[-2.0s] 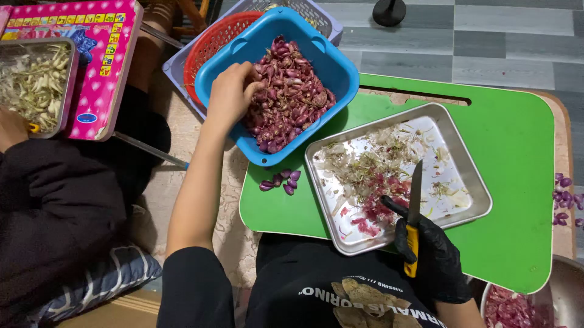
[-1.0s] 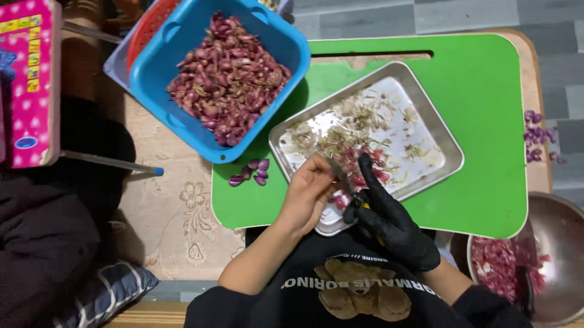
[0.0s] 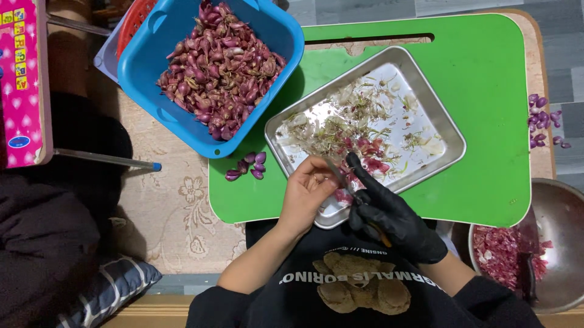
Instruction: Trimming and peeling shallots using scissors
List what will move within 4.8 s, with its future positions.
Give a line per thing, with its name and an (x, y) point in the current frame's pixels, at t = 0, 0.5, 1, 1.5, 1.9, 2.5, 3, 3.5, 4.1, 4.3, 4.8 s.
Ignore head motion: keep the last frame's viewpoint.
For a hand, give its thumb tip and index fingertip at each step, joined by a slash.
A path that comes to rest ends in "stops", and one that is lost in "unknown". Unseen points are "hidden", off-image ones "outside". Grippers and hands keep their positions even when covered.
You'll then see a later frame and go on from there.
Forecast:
yellow-handled knife: (354, 195) (355, 193) (360, 191) (368, 189) (365, 192) (386, 180) (354, 195) (354, 192) (360, 198) (356, 195) (367, 194)
small purple shallot: (340, 176) (345, 181) (352, 182) (350, 172) (350, 170) (345, 167) (336, 172) (341, 176) (344, 172) (343, 175) (347, 175)
left hand: (337, 180)/(332, 166) (346, 188)/(342, 178) (351, 191)/(347, 180) (343, 173)/(342, 162) (346, 176)/(348, 164) (337, 172)/(338, 161) (337, 174)/(336, 163) (341, 178)/(335, 168) (339, 177)/(339, 166) (339, 178)/(336, 170) (341, 179)/(344, 166)
right hand: (357, 208)/(351, 170) (360, 209)/(354, 176) (360, 199)/(353, 177) (370, 192)/(365, 180) (365, 198)/(358, 185) (386, 175)/(370, 153) (356, 203)/(351, 169) (358, 195)/(351, 170) (363, 201)/(352, 170) (359, 200)/(347, 169) (372, 191)/(356, 171)

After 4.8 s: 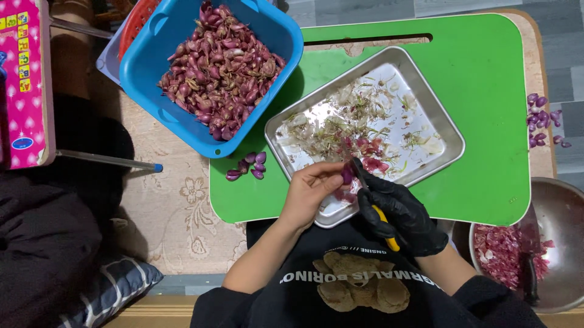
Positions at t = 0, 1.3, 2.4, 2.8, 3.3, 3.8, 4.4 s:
yellow-handled knife: (367, 193) (356, 201) (367, 196) (369, 192) (357, 202) (362, 203) (373, 199)
small purple shallot: (347, 175) (340, 174) (342, 175) (341, 176) (342, 174) (343, 179) (308, 169)
left hand: (341, 179)/(343, 166) (339, 179)/(335, 166) (338, 181)/(339, 169) (335, 179)/(341, 165) (338, 183)/(334, 165) (341, 184)/(341, 168) (305, 173)/(304, 163)
right hand: (372, 191)/(355, 171) (356, 202)/(344, 178) (368, 193)/(348, 174) (372, 189)/(353, 167) (360, 201)/(348, 169) (361, 196)/(346, 177) (382, 201)/(365, 156)

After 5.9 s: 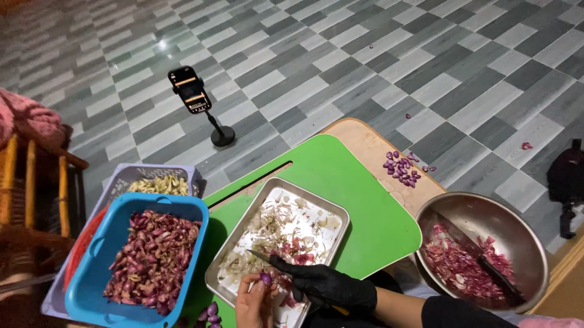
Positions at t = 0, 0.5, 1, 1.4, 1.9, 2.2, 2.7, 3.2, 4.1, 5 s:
yellow-handled knife: (294, 276) (302, 278) (296, 283) (292, 298) (296, 295) (297, 292) (304, 291) (286, 299) (304, 287) (296, 284)
small purple shallot: (266, 278) (260, 276) (259, 278) (259, 287) (261, 284) (260, 283) (275, 283) (272, 285) (276, 286) (266, 293)
left hand: (263, 283)/(260, 278) (256, 281)/(255, 276) (259, 286)/(253, 277) (264, 295)/(257, 285) (264, 293)/(263, 277) (263, 294)/(259, 280) (274, 291)/(268, 279) (271, 296)/(266, 278) (278, 293)/(271, 278) (267, 300)/(258, 287)
right hand: (295, 283)/(278, 262) (301, 286)/(280, 264) (296, 286)/(277, 259) (299, 296)/(271, 275) (300, 297)/(272, 277) (300, 293)/(273, 277) (296, 287)/(285, 270) (290, 306)/(272, 282) (300, 284)/(284, 267) (296, 289)/(275, 272)

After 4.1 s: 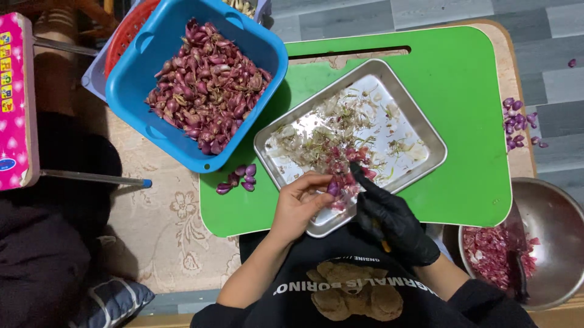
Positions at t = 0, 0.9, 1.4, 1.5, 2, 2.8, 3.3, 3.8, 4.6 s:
yellow-handled knife: (365, 206) (373, 208) (354, 217) (352, 214) (355, 208) (345, 211) (348, 210) (342, 198) (339, 199)
small purple shallot: (333, 188) (303, 178) (313, 181) (316, 181) (306, 181) (321, 192) (331, 189) stops
left hand: (332, 196)/(330, 176) (302, 184)/(298, 169) (313, 192)/(310, 176) (315, 193)/(311, 174) (306, 188)/(299, 174) (313, 199)/(317, 186) (330, 197)/(328, 180) (334, 196)/(332, 180) (329, 195)/(324, 180)
right hand: (364, 201)/(352, 174) (373, 214)/(354, 181) (358, 223)/(340, 186) (354, 215)/(336, 183) (360, 220)/(342, 187) (350, 231)/(340, 194) (351, 209)/(335, 182) (345, 202)/(330, 181) (345, 208)/(334, 185)

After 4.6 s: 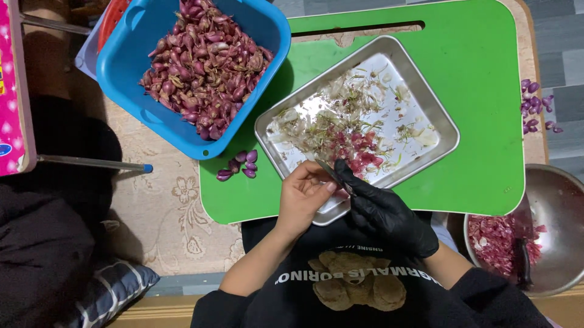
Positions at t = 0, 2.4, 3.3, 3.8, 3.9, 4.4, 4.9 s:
yellow-handled knife: (347, 190) (342, 195) (362, 205) (347, 194) (351, 185) (342, 202) (347, 196)
small purple shallot: (336, 183) (299, 167) (310, 174) (326, 183) (329, 175) (331, 178) (330, 183)
left hand: (336, 186)/(331, 170) (298, 174)/(297, 156) (309, 180)/(294, 147) (323, 185)/(317, 170) (325, 180)/(321, 164) (328, 190)/(324, 170) (334, 191)/(326, 178)
right hand: (353, 200)/(341, 176) (356, 209)/(337, 183) (365, 225)/(348, 185) (351, 201)/(343, 181) (358, 195)/(352, 178) (347, 208)/(340, 174) (352, 200)/(338, 179)

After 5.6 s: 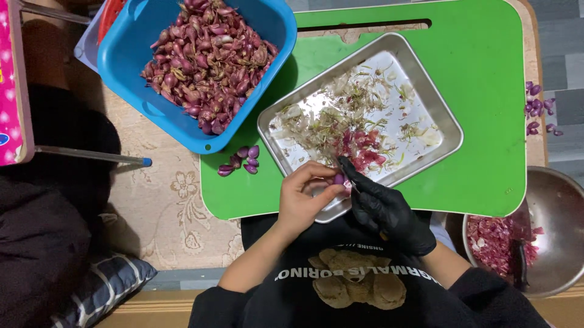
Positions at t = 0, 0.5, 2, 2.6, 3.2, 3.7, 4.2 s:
yellow-handled knife: (354, 190) (351, 190) (353, 196) (356, 199) (359, 196) (372, 190) (354, 196)
left hand: (344, 187)/(335, 174) (342, 185)/(331, 174) (334, 182)/(331, 167) (338, 182)/(335, 166) (341, 186)/(338, 166) (335, 179)/(330, 164) (338, 184)/(328, 170)
right hand: (357, 192)/(344, 171) (353, 196)/(338, 172) (356, 197)/(342, 171) (358, 198)/(343, 172) (361, 195)/(341, 175) (371, 183)/(356, 158) (357, 197)/(343, 170)

